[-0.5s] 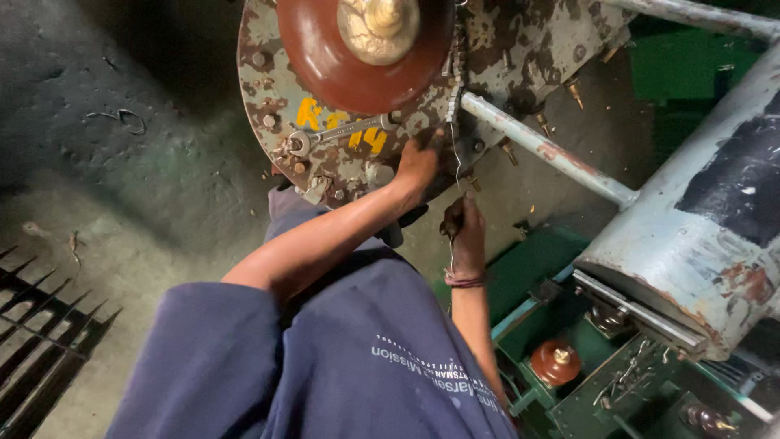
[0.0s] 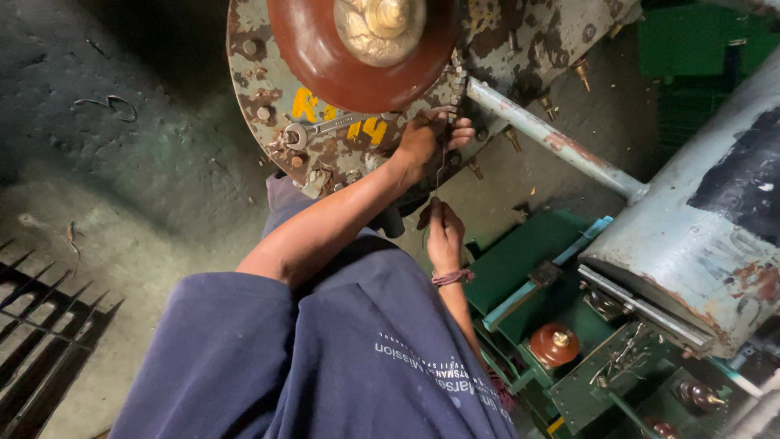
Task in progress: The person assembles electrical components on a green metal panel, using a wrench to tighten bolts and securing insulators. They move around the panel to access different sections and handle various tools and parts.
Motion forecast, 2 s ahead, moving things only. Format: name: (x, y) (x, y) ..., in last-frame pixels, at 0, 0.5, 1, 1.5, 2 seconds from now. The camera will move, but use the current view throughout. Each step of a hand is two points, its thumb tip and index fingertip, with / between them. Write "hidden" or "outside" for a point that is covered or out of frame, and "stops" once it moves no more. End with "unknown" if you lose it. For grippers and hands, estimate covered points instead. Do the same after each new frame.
thin bent metal wire: (439, 174) (438, 175) (446, 183) (423, 194) (421, 186)
left hand: (440, 113)/(455, 110) (440, 113)/(454, 109) (439, 166)/(452, 164) (424, 184)/(433, 195) (370, 242)/(371, 253)
right hand: (437, 202)/(425, 216) (435, 202)/(427, 211) (475, 172)/(466, 182) (435, 128)/(431, 134) (439, 109)/(432, 120)

